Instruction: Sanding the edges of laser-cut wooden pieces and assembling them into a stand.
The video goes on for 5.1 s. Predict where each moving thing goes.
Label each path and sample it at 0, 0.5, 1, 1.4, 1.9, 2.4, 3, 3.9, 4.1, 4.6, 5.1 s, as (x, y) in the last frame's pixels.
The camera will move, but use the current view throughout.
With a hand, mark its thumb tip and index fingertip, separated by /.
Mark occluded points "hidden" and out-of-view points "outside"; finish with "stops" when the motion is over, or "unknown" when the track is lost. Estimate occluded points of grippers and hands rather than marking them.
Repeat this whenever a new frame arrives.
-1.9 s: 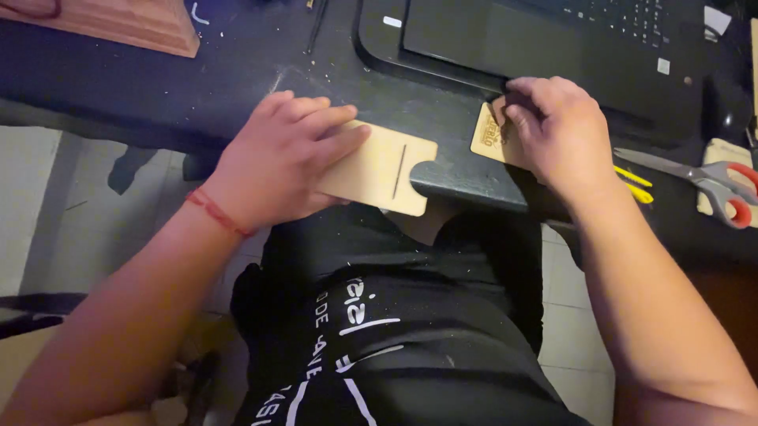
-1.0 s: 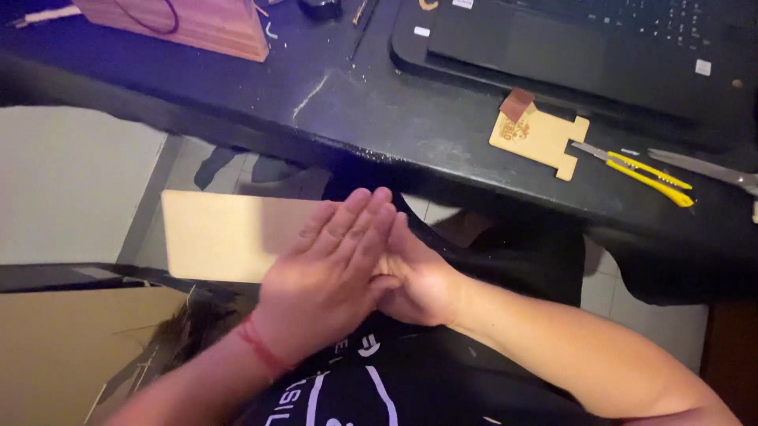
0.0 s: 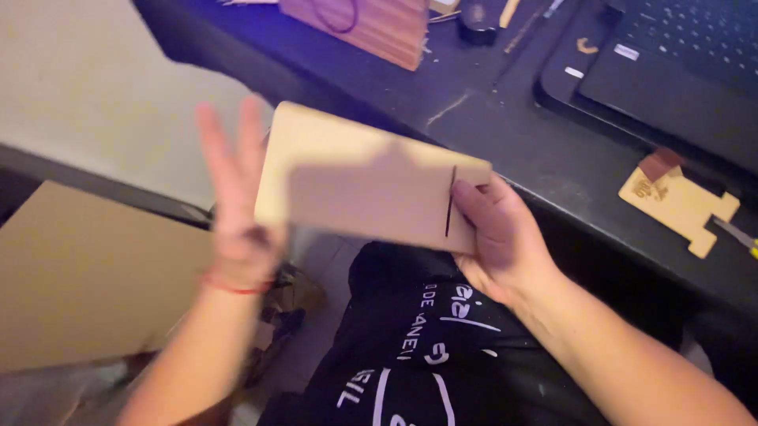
large slotted wooden panel with engraved logo: (370, 180) (535, 218) (587, 203) (590, 208) (613, 80) (532, 52) (595, 303) (488, 108) (486, 107) (538, 113) (598, 131)
small notched wooden piece with engraved logo: (678, 204) (678, 204) (678, 204) (678, 204) (678, 204) (678, 204) (678, 204) (675, 219) (723, 230) (643, 249) (691, 268)
left hand: (236, 233)/(211, 109) (532, 286)/(551, 150) (524, 184)/(478, 204) (524, 195)/(479, 209) (542, 145)/(546, 132) (464, 51)/outside (617, 385)/(680, 204) (478, 162)/(525, 115) (476, 160)/(524, 114) (492, 200)/(590, 101) (547, 228)/(647, 129)
right hand: (459, 185)/(439, 175) (629, 221)/(524, 134) (719, 188)/(738, 148) (692, 205)/(706, 134) (588, 215)/(572, 201) (694, 222)/(667, 264) (656, 263)/(596, 177) (682, 264)/(703, 259) outside (669, 326)/(709, 316) (728, 362)/outside

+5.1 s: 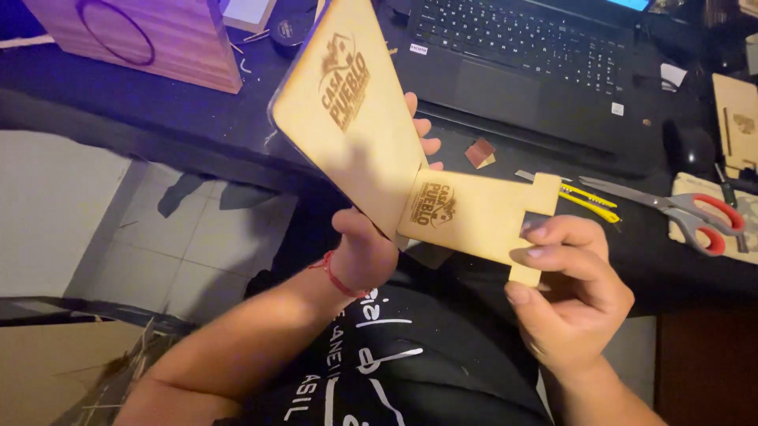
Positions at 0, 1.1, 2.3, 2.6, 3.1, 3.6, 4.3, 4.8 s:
large slotted wooden panel with engraved logo: (358, 128) (426, 177) (398, 107) (416, 114) (488, 165) (479, 144) (541, 130) (540, 135)
small notched wooden piece with engraved logo: (480, 218) (496, 222) (525, 214) (519, 213) (485, 189) (515, 235) (499, 230) (499, 227)
left hand: (333, 227)/(407, 116) (464, 275)/(460, 160) (426, 178)/(445, 168) (431, 190)/(445, 207) (475, 225)/(494, 235) (461, 207)/(487, 206) (506, 239)/(477, 145) (506, 234)/(485, 144)
right hand: (512, 284)/(530, 258) (526, 266)/(530, 240) (518, 279)/(539, 272) (504, 275)/(521, 268) (472, 249)/(482, 237) (531, 247)/(563, 197) (536, 251)/(525, 226) (521, 253)/(515, 220)

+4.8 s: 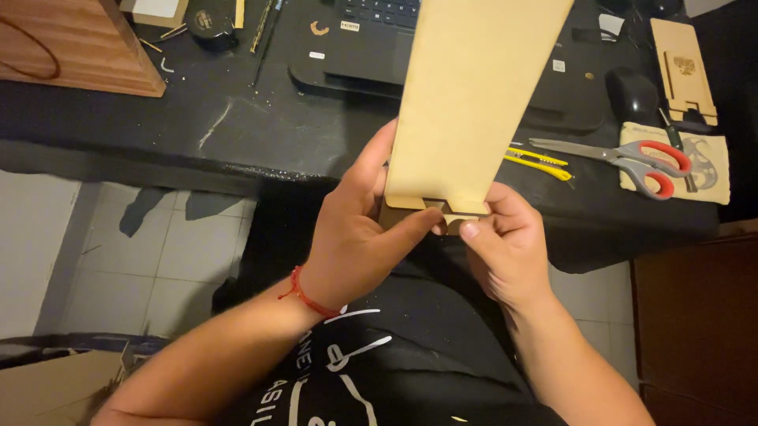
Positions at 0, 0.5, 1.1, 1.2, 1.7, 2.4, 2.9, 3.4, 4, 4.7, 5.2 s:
large slotted wooden panel with engraved logo: (464, 104) (460, 100) (462, 95) (462, 95) (464, 107) (485, 112) (480, 110) (468, 112) (640, 161) (638, 185) (653, 179)
small notched wooden piece with engraved logo: (438, 205) (434, 205) (445, 207) (444, 208) (437, 222) (449, 225) (443, 229) (447, 224) (493, 241) (509, 287) (519, 288)
left hand: (441, 212)/(410, 121) (433, 212)/(415, 119) (420, 212)/(422, 129) (422, 211)/(423, 129) (409, 220)/(422, 144) (390, 208)/(415, 139) (385, 211)/(409, 154) (388, 217)/(405, 151) (400, 211)/(406, 199) (447, 278)/(449, 274) (442, 287)/(457, 283)
right hand: (465, 227)/(458, 194) (456, 218)/(455, 194) (466, 214)/(460, 189) (466, 217)/(460, 191) (482, 239)/(461, 209) (503, 226)/(470, 211) (496, 234)/(467, 221) (501, 221)/(469, 207) (554, 232)/(515, 218) (538, 208)/(508, 234) (527, 208)/(503, 229)

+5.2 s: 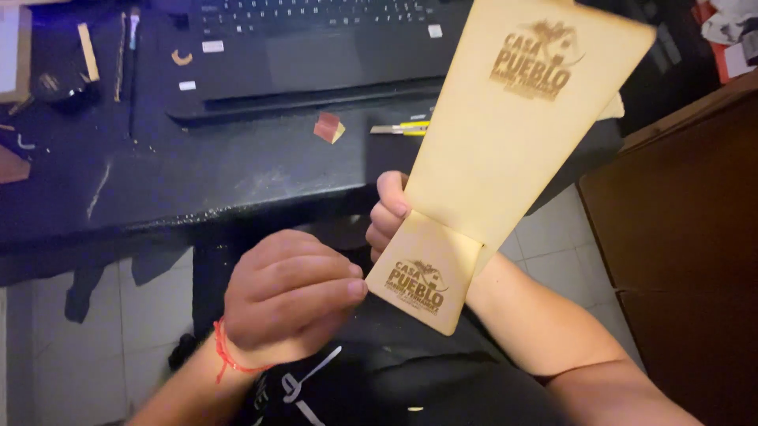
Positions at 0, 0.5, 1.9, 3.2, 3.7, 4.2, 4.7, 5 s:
large slotted wooden panel with engraved logo: (515, 130) (360, 155) (214, 124) (347, 186) (350, 169) (348, 185) (330, 164) (300, 152)
small notched wooden piece with engraved logo: (426, 270) (394, 213) (423, 201) (365, 211) (367, 221) (363, 224) (412, 179) (377, 160)
left hand: (349, 296)/(361, 288) (341, 274)/(320, 219) (236, 187)/(242, 160) (360, 235)/(359, 210) (347, 209)/(357, 197) (326, 205)/(346, 209) (316, 203)/(333, 188) (333, 211)/(332, 182)
right hand: (418, 189)/(405, 215) (416, 177)/(405, 181) (453, 200)/(441, 191) (375, 197)/(363, 165) (380, 192)/(368, 172) (391, 206)/(395, 164) (450, 172)/(458, 157) (411, 203)/(420, 205)

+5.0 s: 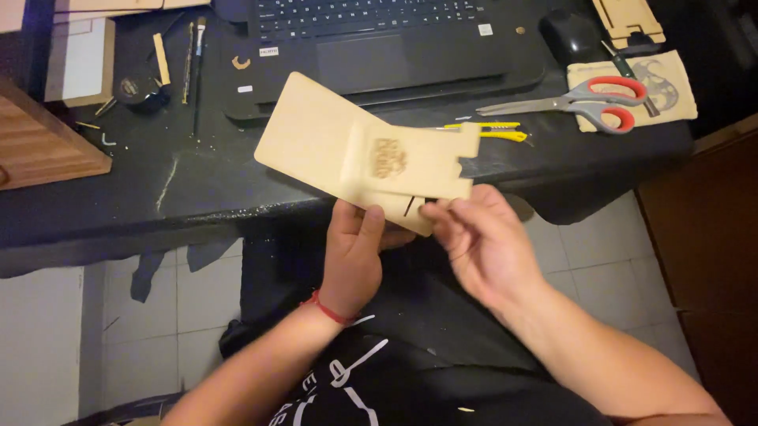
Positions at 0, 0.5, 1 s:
large slotted wooden panel with engraved logo: (346, 151) (351, 153) (362, 161)
small notched wooden piece with engraved logo: (420, 161) (393, 187) (403, 194)
left hand: (375, 210)/(374, 181) (383, 229)/(369, 190) (407, 236)/(386, 194)
right hand: (454, 205)/(462, 207) (407, 256)/(416, 255) (447, 222)/(439, 192)

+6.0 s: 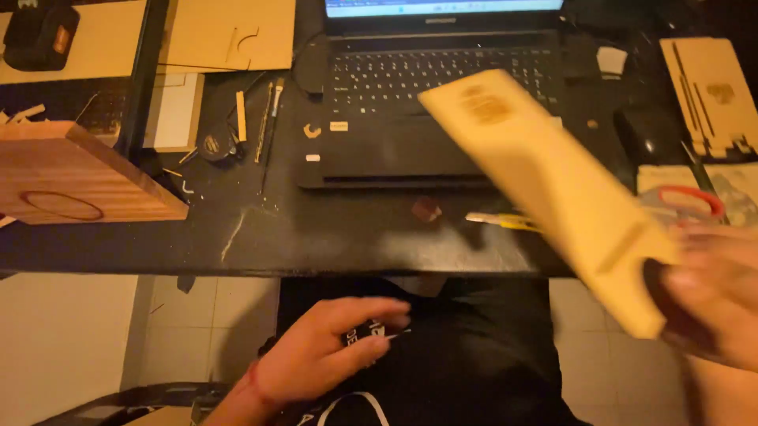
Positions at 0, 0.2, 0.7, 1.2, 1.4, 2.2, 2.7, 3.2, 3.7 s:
large slotted wooden panel with engraved logo: (557, 189) (430, 234) (401, 212) (412, 190) (450, 183) (480, 177) (458, 218) (429, 230) (446, 188)
left hand: (387, 341)/(406, 311) (363, 357)/(422, 228) (354, 219)/(388, 206) (388, 180)/(423, 151) (402, 151)/(456, 127) (496, 212)/(498, 201) (476, 264)/(479, 225) (396, 201)/(448, 188) (375, 194)/(428, 149)
right hand: (647, 323)/(678, 281) (534, 310)/(545, 318) (490, 291)/(497, 295) (509, 277)/(512, 258) (529, 265)/(522, 239) (512, 273)/(507, 254) (500, 271)/(493, 263) (497, 332)/(510, 325) (526, 282)/(527, 282)

